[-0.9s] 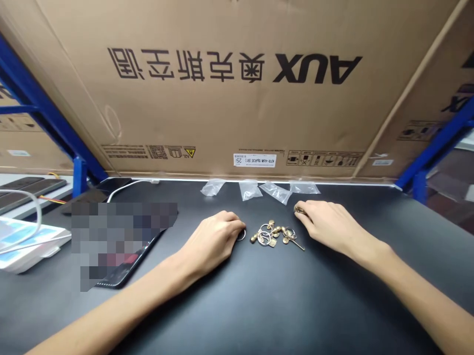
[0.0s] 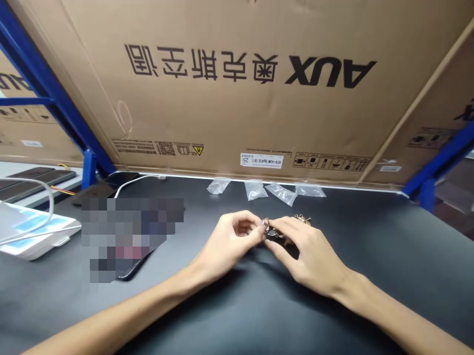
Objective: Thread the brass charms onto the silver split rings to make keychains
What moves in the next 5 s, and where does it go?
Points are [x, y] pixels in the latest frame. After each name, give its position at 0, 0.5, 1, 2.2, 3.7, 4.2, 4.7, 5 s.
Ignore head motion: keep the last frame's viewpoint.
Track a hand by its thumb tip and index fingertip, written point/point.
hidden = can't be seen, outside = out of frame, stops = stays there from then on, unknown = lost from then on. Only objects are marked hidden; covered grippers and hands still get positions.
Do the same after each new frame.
silver split ring: [265, 227] [271, 226] [273, 231] [275, 244] [272, 236] [264, 251] [267, 256] [267, 256]
silver split ring: [273, 229] [273, 229] [273, 229] [273, 229] [273, 229] [273, 229] [275, 228] [280, 221]
bunch of brass charms: [273, 235] [279, 232] [283, 234] [278, 257] [281, 246] [317, 227] hidden hidden
left hand: [267, 226]/[265, 235] [271, 226]/[267, 240] [276, 231]/[275, 245] [265, 244]/[268, 244] [265, 238]/[283, 236] [261, 244]/[276, 250] [274, 232]/[272, 235] [272, 220]/[275, 222]
right hand: [272, 243]/[265, 230] [276, 233]/[268, 234] [280, 232]/[268, 230] [273, 246]/[280, 267] [277, 247]/[284, 264] [315, 221]/[328, 239] [309, 215]/[309, 222] [298, 219]/[291, 221]

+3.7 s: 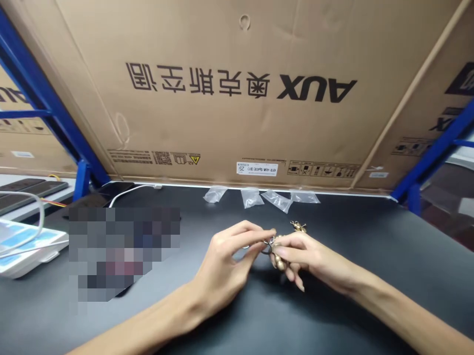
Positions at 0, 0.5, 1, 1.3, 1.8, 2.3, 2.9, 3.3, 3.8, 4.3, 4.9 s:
silver split ring: [267, 246] [260, 261] [264, 266] stops
silver split ring: [269, 238] [269, 238] [271, 237] [276, 230] [271, 229] [273, 231] [268, 233] [270, 233] [273, 234] [272, 241] [275, 242]
bunch of brass charms: [276, 255] [311, 234] hidden hidden hidden hidden hidden hidden hidden hidden [315, 235]
bunch of brass charms: [276, 235] [276, 235] [280, 239] [278, 237] [270, 241] [277, 236] hidden hidden hidden [280, 244] [281, 255]
left hand: [260, 247]/[277, 245] [257, 254]/[272, 260] [270, 241]/[268, 244] [268, 229]/[271, 231] [269, 227]/[273, 226] [271, 230]/[277, 224] [277, 240]/[271, 240] [281, 237]/[277, 246] [275, 236]/[277, 245] [278, 242]/[272, 250] [269, 244]/[275, 245]
right hand: [273, 257]/[280, 273] [308, 229]/[322, 246] [303, 223]/[303, 230] [292, 227]/[286, 229] [279, 233]/[269, 233] [277, 237]/[269, 236] [273, 244]/[267, 241] [274, 243]/[267, 247] [280, 241]/[272, 239] [282, 245]/[271, 242] [275, 242]/[279, 264]

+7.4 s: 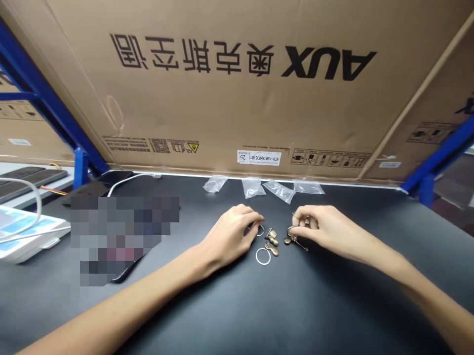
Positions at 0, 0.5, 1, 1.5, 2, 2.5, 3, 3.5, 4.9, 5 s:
silver split ring: [292, 233] [278, 222] [277, 220] [270, 227] [278, 230] [273, 224] [273, 226] [276, 230] [257, 232] [256, 238]
bunch of brass charms: [292, 241] [279, 231] [274, 234] [270, 247] [274, 239] [278, 232] [275, 235] [276, 244] [293, 228] [293, 233]
left hand: [259, 225]/[266, 223] [277, 226]/[280, 233] [273, 221]/[276, 231] [266, 221]/[277, 224] [278, 228]/[281, 232] [277, 222]/[278, 231] [274, 225]/[275, 234] [268, 232]/[272, 231] [256, 225]/[266, 231] [256, 230]/[266, 237]
right hand: [292, 230]/[298, 235] [282, 226]/[277, 219] [276, 232]/[271, 236] [270, 242]/[268, 252] [276, 236]/[278, 255] [280, 233]/[275, 238] [280, 234]/[275, 237] [278, 233]/[284, 255] [293, 221]/[293, 231] [292, 228]/[292, 238]

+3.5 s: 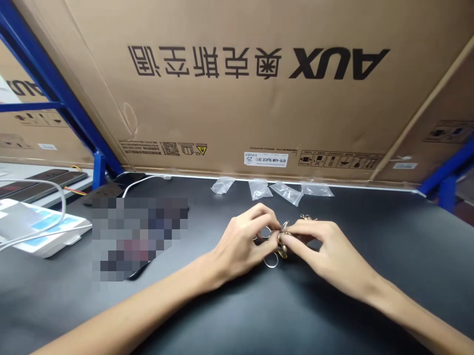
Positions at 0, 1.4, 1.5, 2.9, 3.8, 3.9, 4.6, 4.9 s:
silver split ring: hidden hidden hidden [250, 236] [250, 236] [250, 236] [251, 233] [267, 214]
silver split ring: [283, 232] [264, 233] [263, 238] [256, 249] stops
bunch of brass charms: [284, 246] [302, 230] [301, 234] hidden hidden hidden hidden hidden
left hand: [276, 233]/[280, 232] [263, 226]/[274, 232] [263, 231]/[273, 238] [230, 225]/[221, 239] [234, 224]/[222, 239] [235, 223]/[223, 239] [238, 227]/[247, 237] [263, 213]/[261, 218]
right hand: [286, 234]/[293, 257] [301, 223]/[301, 233] [300, 229]/[300, 239] [324, 214]/[333, 225] [317, 222]/[337, 236] [317, 221]/[337, 235] [321, 217]/[338, 235] [330, 209]/[333, 228]

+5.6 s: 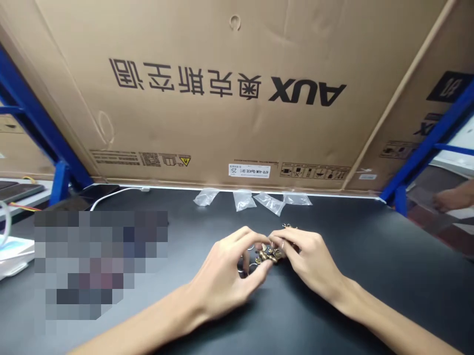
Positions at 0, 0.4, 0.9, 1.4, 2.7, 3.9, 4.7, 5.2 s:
silver split ring: [270, 247] [272, 250] [272, 253] [264, 242] [265, 249] [259, 237] [260, 238] [263, 244]
brass charm: [276, 247] [276, 255] [275, 257] [265, 253] [267, 260] [262, 248] [262, 249] [264, 255]
left hand: [266, 263]/[272, 249] [269, 260]/[276, 265] [267, 262]/[276, 272] [259, 250]/[264, 255] [259, 259]/[265, 261] [256, 246]/[259, 248] [256, 247]/[259, 250] [258, 255]/[260, 259]
right hand: [278, 239]/[269, 244] [275, 245]/[270, 250] [276, 248]/[271, 256] [285, 233]/[281, 234] [275, 253]/[270, 254] [289, 229]/[291, 232] [290, 234]/[287, 237] [276, 246]/[273, 251]

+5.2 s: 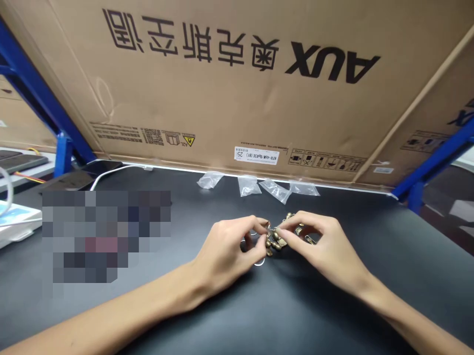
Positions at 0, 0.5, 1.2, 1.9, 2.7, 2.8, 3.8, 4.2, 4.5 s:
silver split ring: [267, 230] [271, 234] [266, 223] [266, 225] [268, 226] [269, 228] [273, 238] stops
brass charm: [269, 241] [273, 244] [268, 236] [268, 238] [269, 239] [271, 240] [276, 247] stops
brass charm: hidden hidden [299, 219] [300, 221] [287, 227] [284, 235] [279, 244] [279, 249] [280, 250]
left hand: [263, 240]/[265, 244] [263, 242]/[267, 244] [259, 233]/[263, 236] [261, 233]/[265, 232] [263, 237]/[264, 240] [263, 240]/[266, 242] [269, 249]/[270, 253] [272, 242]/[277, 232] [272, 233]/[270, 246]
right hand: [282, 232]/[278, 237] [284, 236]/[277, 237] [310, 212]/[304, 213] [304, 215]/[301, 217] [292, 220]/[292, 224] [287, 229]/[289, 233] [280, 234]/[279, 244] [284, 239]/[282, 246] [285, 238]/[283, 247]

